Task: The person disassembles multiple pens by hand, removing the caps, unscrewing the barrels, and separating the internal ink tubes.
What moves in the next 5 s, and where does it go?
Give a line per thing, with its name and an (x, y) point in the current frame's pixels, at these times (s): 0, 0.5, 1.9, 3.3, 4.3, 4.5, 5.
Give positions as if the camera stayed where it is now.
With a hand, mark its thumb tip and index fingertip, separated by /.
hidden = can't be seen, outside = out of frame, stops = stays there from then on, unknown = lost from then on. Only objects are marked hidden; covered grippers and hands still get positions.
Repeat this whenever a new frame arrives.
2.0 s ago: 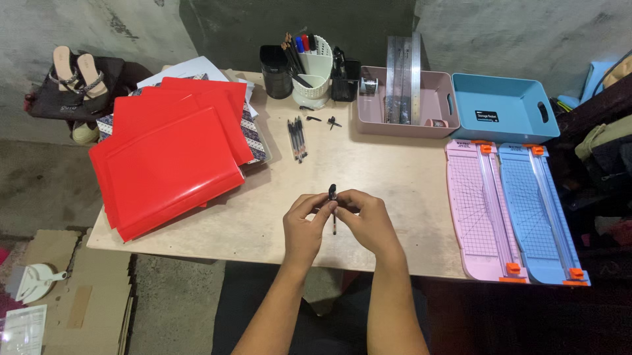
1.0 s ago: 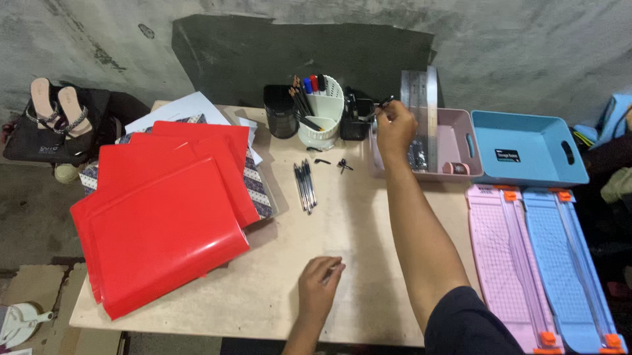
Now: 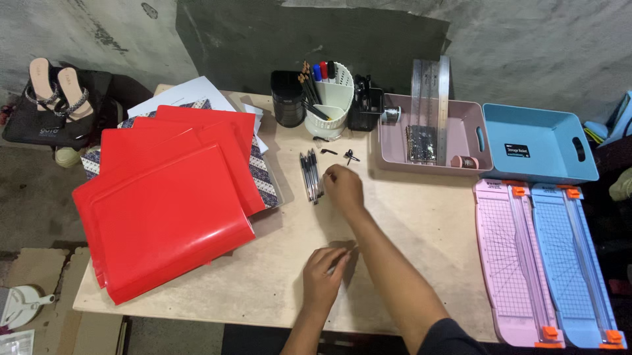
clear pen with black grip: (316, 172) (327, 180) (354, 288) (360, 279) (358, 274) (348, 273) (349, 272)
left hand: (346, 257)/(343, 249) (340, 256)/(338, 248) (337, 264)/(342, 253) (337, 265)/(340, 256) (320, 264)/(326, 255) (325, 264)/(327, 253) (352, 271)/(356, 268)
right hand: (326, 175)/(327, 173) (330, 190)/(335, 190) (359, 309)/(357, 298) (361, 285)/(357, 272) (395, 271)/(390, 276) (377, 276)/(374, 290) (367, 280)/(358, 287)

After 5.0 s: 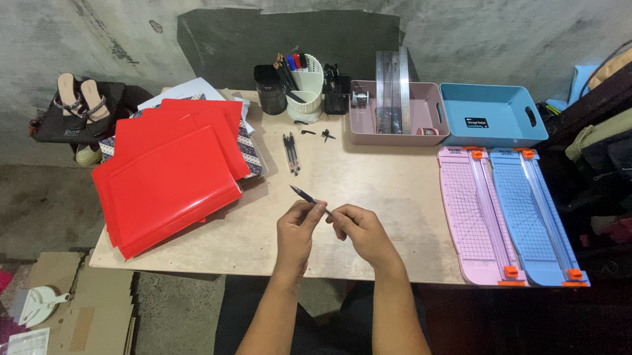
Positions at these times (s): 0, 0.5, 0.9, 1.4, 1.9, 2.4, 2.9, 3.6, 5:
clear pen with black grip: (318, 205) (314, 221) (313, 209) (315, 224) (313, 226) (312, 227) (314, 223) (320, 228) (305, 210)
clear pen cap: hidden hidden hidden hidden hidden hidden (331, 182) (340, 207) (291, 181)
left hand: (322, 206)/(327, 207) (299, 200)/(306, 192) (311, 204)/(318, 200) (316, 220)/(319, 214) (318, 220)/(317, 217) (316, 222)/(315, 216) (319, 219)/(319, 215) (328, 229)/(330, 221) (301, 202)/(307, 192)
right hand: (335, 215)/(330, 223) (322, 241)/(322, 243) (317, 226)/(316, 235) (337, 198)/(336, 198) (302, 138)/(305, 136) (301, 133)/(305, 133) (328, 180)/(332, 177) (344, 206)/(341, 202) (323, 238)/(318, 233)

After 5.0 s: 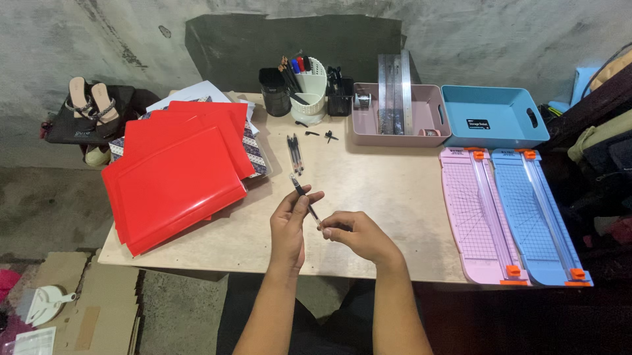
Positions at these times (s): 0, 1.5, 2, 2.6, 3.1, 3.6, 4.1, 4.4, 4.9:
clear pen with black grip: (308, 206) (315, 209) (313, 217) (323, 232) (324, 238) (323, 238) (324, 237) (321, 236) (319, 228)
clear pen cap: (294, 178) (291, 189) (297, 192) (318, 209) (322, 214) (322, 217) (322, 214) (319, 212) (321, 205)
black pen cap clip: (332, 136) (332, 136) (332, 136) (332, 136) (332, 136) (326, 143) (320, 151) (333, 180) (346, 203)
left hand: (304, 198)/(310, 189) (298, 197)/(305, 188) (305, 201)/(304, 196) (323, 217)/(320, 216) (326, 221)/(321, 219) (327, 221)/(320, 219) (328, 221)/(321, 219) (323, 220)/(318, 217) (324, 216)/(324, 209)
right hand: (326, 234)/(321, 229) (329, 234)/(340, 231) (331, 232)/(325, 230) (326, 215)/(327, 214) (326, 168)/(327, 164) (326, 142)/(324, 139) (320, 147)/(318, 144) (334, 176)/(332, 170) (349, 201)/(347, 191)

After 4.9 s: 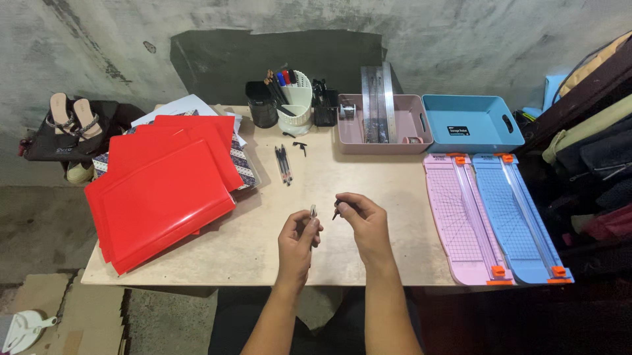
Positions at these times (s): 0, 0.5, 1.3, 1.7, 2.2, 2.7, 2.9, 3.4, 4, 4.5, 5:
clear pen with black grip: (311, 235) (323, 233) (322, 236) (316, 216) (335, 213) (343, 211) (335, 213) (316, 224) (310, 210) (304, 208) (308, 213)
clear pen cap: (313, 212) (331, 218) (330, 222) (300, 200) (305, 214) (314, 219) (306, 219) (297, 210) (298, 187) (277, 200) (288, 196)
black pen cap clip: (337, 209) (335, 211) (333, 216) (298, 196) hidden hidden hidden hidden (298, 183) (273, 198) (284, 193)
left hand: (316, 222)/(316, 215) (329, 227)/(334, 220) (329, 229)/(330, 226) (304, 210)/(304, 201) (302, 214)/(303, 211) (314, 224)/(316, 218) (309, 223)/(309, 217) (294, 205)/(299, 198) (313, 209)/(319, 209) (298, 207)/(311, 207) (303, 207)/(313, 201)
right hand: (340, 207)/(337, 197) (338, 212)/(338, 204) (337, 222)/(334, 215) (320, 238)/(318, 220) (349, 217)/(346, 207) (346, 210)/(344, 206) (365, 204)/(362, 202) (336, 242)/(329, 241) (325, 239)/(319, 239) (335, 221)/(330, 212) (332, 240)/(331, 228)

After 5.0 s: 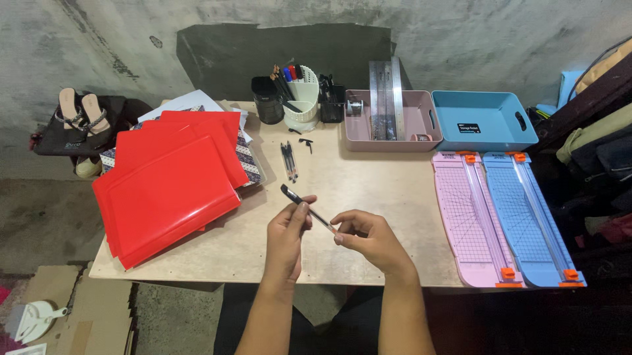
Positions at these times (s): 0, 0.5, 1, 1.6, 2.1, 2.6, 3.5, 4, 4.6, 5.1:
clear pen with black grip: (311, 211) (314, 221) (323, 207) (343, 212) (353, 186) (350, 113) hidden hidden hidden hidden
clear pen with black grip: (292, 160) (292, 160) (292, 160) (292, 160) (292, 160) (292, 160) (292, 160) (292, 160) (318, 177) (327, 223)
clear pen cap: (290, 193) (293, 208) (317, 184) (353, 198) (366, 181) hidden hidden hidden hidden hidden
black pen cap clip: (286, 190) (292, 207) (316, 179) (355, 194) (369, 179) (359, 109) hidden hidden hidden hidden
left hand: (306, 204)/(316, 199) (286, 202)/(294, 195) (326, 215)/(329, 211) (342, 230)/(339, 223) (324, 222)/(323, 221) (326, 210)/(326, 206) (327, 209)/(325, 206) (326, 213)/(324, 210) (313, 199)/(315, 194) (314, 200)/(325, 199)
right hand: (336, 238)/(334, 226) (337, 244)/(337, 236) (326, 236)/(323, 229) (347, 210)/(347, 203) (356, 188)/(359, 181) (350, 115)/(354, 112) (324, 106)/(323, 104) (295, 168)/(299, 164) (322, 188)/(323, 185) (332, 231)/(324, 227)

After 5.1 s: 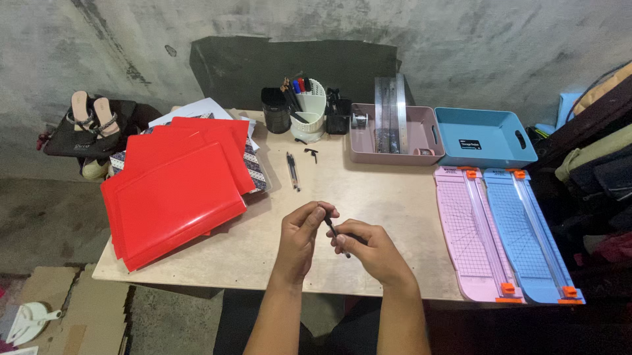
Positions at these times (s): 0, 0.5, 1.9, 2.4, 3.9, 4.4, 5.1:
clear pen with black grip: (335, 233) (332, 228) (320, 223) (313, 219) (310, 231) stops
left hand: (322, 210)/(332, 210) (311, 206)/(321, 201) (288, 207)/(297, 204) (310, 211)/(312, 205) (318, 232)/(311, 230) stops
right hand: (338, 240)/(331, 237) (336, 236)/(331, 231) (344, 240)/(339, 237) (325, 238)/(321, 251) (325, 174)/(325, 168) (325, 147)/(324, 140) (331, 185)/(330, 179)

